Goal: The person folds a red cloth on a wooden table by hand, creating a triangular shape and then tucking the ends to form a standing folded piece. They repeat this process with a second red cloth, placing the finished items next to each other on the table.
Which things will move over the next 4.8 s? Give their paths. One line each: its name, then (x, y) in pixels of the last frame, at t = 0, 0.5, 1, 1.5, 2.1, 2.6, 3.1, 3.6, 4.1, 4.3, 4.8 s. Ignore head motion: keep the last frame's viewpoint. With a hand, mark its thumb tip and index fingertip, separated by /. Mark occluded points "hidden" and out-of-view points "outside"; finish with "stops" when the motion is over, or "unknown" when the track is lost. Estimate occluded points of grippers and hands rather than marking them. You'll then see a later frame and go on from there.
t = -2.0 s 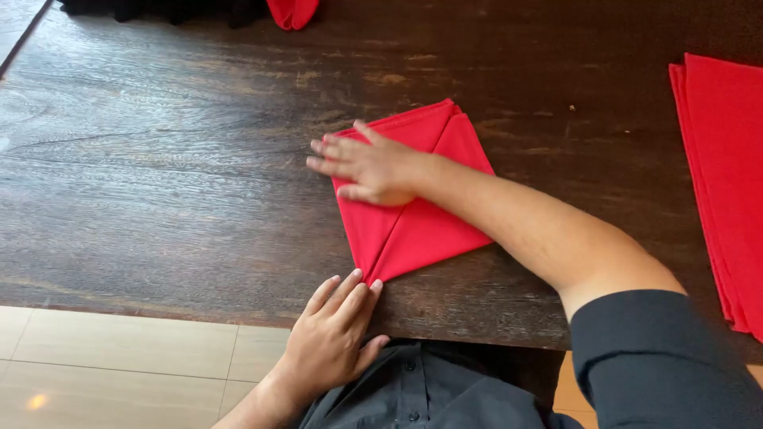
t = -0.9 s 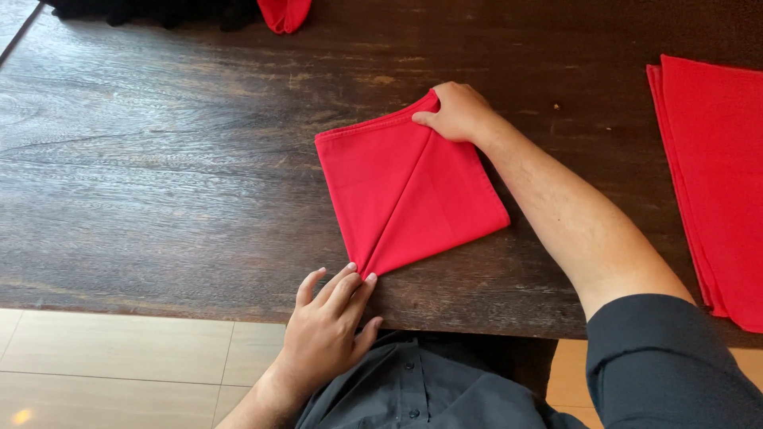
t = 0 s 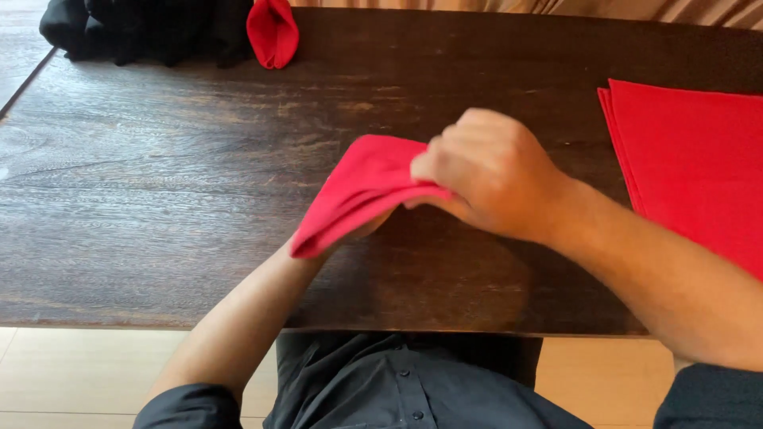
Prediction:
red cloth napkin: (364, 185) (420, 247) (423, 250) (422, 250) (422, 242) (417, 189) (423, 190) (413, 186) (408, 186) (402, 194) (414, 209)
left hand: (393, 207)/(382, 162) (348, 198)/(353, 166) (366, 180)/(348, 174) (359, 176)/(349, 184) (371, 166)/(363, 169) (431, 97)/(432, 90) (435, 106)/(440, 94) (428, 292)/(427, 247) (443, 322)/(423, 262) (442, 324)/(423, 265) (444, 326)/(421, 275)
right hand: (409, 205)/(423, 178) (486, 314)/(478, 302) (489, 345)/(482, 306) (473, 332)/(469, 305) (459, 333)/(454, 302) (432, 233)/(431, 206) (427, 114)/(422, 107) (427, 114)/(430, 124) (427, 114)/(428, 117) (420, 149)/(418, 146) (409, 249)/(403, 246)

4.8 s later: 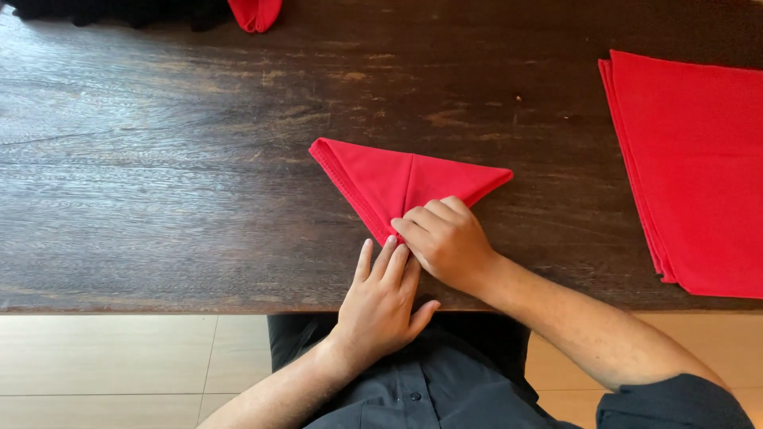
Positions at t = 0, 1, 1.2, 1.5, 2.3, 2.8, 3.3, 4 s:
red cloth napkin: (408, 186) (410, 194) (410, 193) (409, 194) stops
left hand: (437, 305)/(414, 254) (419, 312)/(414, 269) (412, 302)/(408, 269) (407, 300)/(402, 253) (399, 259)/(392, 253) (416, 178)/(396, 144) (352, 169)/(331, 135) (390, 179)/(375, 141)
right hand: (402, 228)/(396, 226) (413, 257)/(402, 244) (417, 258)/(402, 247) (430, 273)/(410, 257) (379, 197)/(374, 157) (386, 201)/(376, 160) (382, 199)/(381, 157) (408, 191)/(418, 151)

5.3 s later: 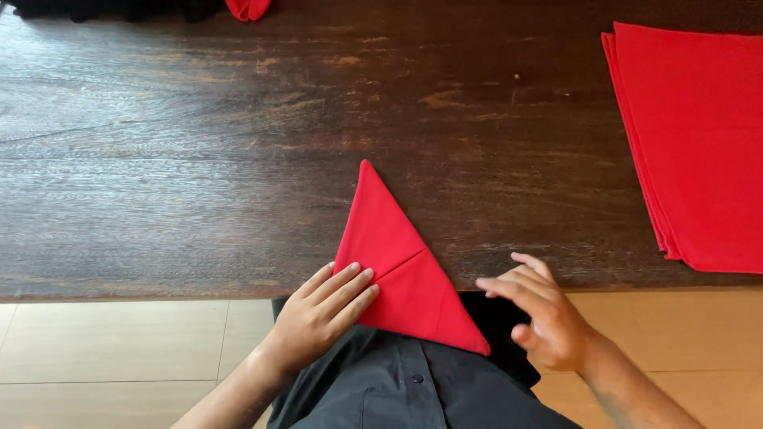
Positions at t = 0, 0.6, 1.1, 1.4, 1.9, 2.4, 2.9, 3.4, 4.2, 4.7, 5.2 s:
red cloth napkin: (393, 268) (430, 244) (446, 162) (418, 180) (417, 178) (418, 206) (421, 214) (415, 215) (407, 166) (422, 165) (423, 169)
left hand: (354, 305)/(375, 289) (365, 235)/(392, 224) (396, 159)/(404, 146) (374, 169)/(381, 167) (374, 176)/(381, 161) (371, 180)/(382, 168) (369, 188)/(384, 178) (369, 190)/(381, 181) (411, 170)/(390, 127) (417, 162)/(407, 116) (408, 173)/(392, 138)
right hand: (520, 333)/(480, 287) (445, 273)/(469, 203) (461, 120)/(459, 102) (431, 152)/(420, 143) (439, 125)/(433, 108) (449, 233)/(437, 215) (450, 294)/(435, 265) (428, 221)/(434, 188) (415, 187)/(417, 144) (433, 166)/(429, 131) (433, 179)/(445, 150)

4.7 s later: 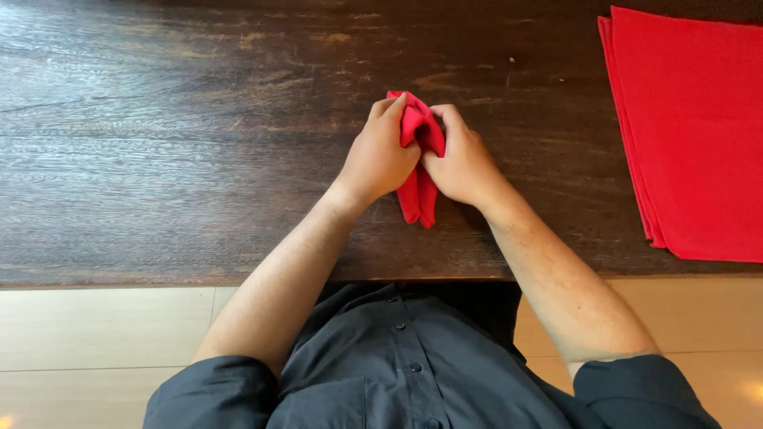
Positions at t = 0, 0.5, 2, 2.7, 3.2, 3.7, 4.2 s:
red cloth napkin: (418, 149) (418, 152) (421, 146) (407, 120) outside outside outside
left hand: (412, 146)/(403, 98) (403, 157)/(387, 121) (428, 250)/(440, 197) (447, 209)/(439, 161) (348, 40)/(343, 13) outside (351, 49)/(339, 16)
right hand: (428, 150)/(425, 114) (428, 164)/(441, 135) (461, 187)/(469, 150) (469, 137)/(471, 116) (459, 127)/(459, 114) (457, 131)/(455, 120) (458, 132)/(455, 120)

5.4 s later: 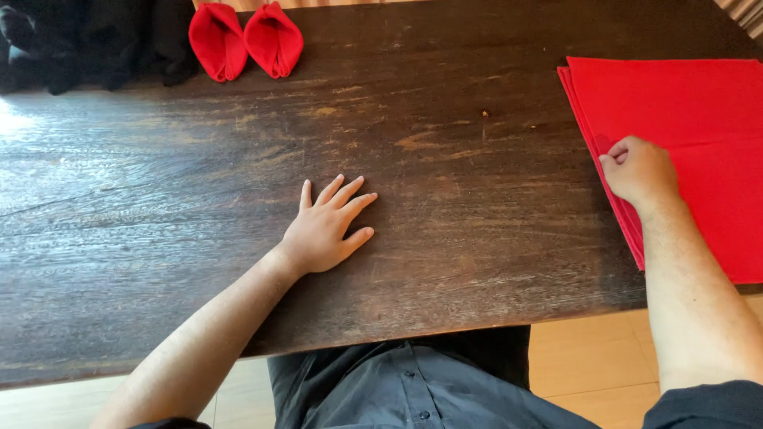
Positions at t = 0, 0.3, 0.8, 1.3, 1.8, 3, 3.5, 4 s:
red cloth napkin: (682, 161) (687, 161) (714, 79) (593, 191) (468, 225) (398, 156) (396, 109) (395, 63)
left hand: (371, 232)/(374, 197) (371, 231)/(375, 197) (372, 232)/(373, 198) (470, 233)/(489, 169) (350, 132)/(346, 164) outside/(5, 41) unknown
right hand: (606, 160)/(611, 161) (616, 161)/(613, 162) (742, 113)/(740, 105) (458, 234)/(443, 239) (523, 108)/(514, 128) (741, 21)/(751, 31) unknown

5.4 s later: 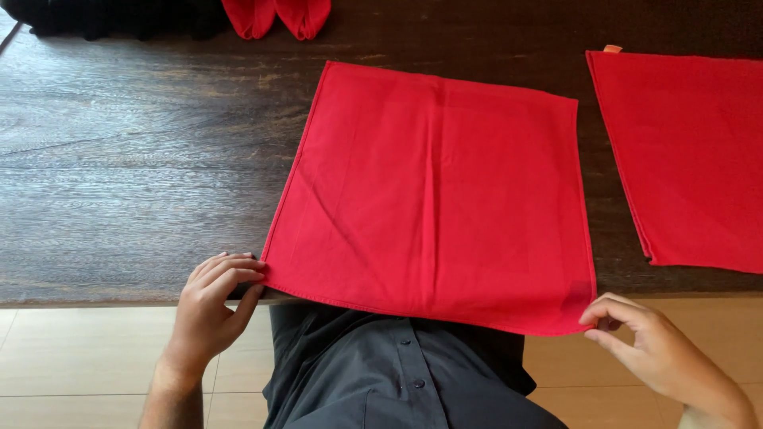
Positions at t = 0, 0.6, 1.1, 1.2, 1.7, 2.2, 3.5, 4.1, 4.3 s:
red cloth napkin: (434, 197) (433, 194) (432, 188) (431, 182) (380, 149) (362, 149) (383, 156) (426, 174) (425, 176)
left hand: (259, 283)/(261, 279) (258, 281)/(257, 280) (260, 285)/(260, 281) (259, 287)/(261, 281) (255, 298)/(257, 286) (262, 280)/(255, 288) (256, 286)/(251, 293) (272, 249)/(263, 239) (268, 242)/(266, 239)
right hand: (587, 335)/(583, 332) (578, 329)/(576, 332) (626, 282)/(619, 278) (612, 209)/(611, 210) (363, 9)/(355, 10) (335, 55)/(330, 60) (361, 68)/(360, 67) (457, 75)/(454, 77) (455, 72)/(453, 75)

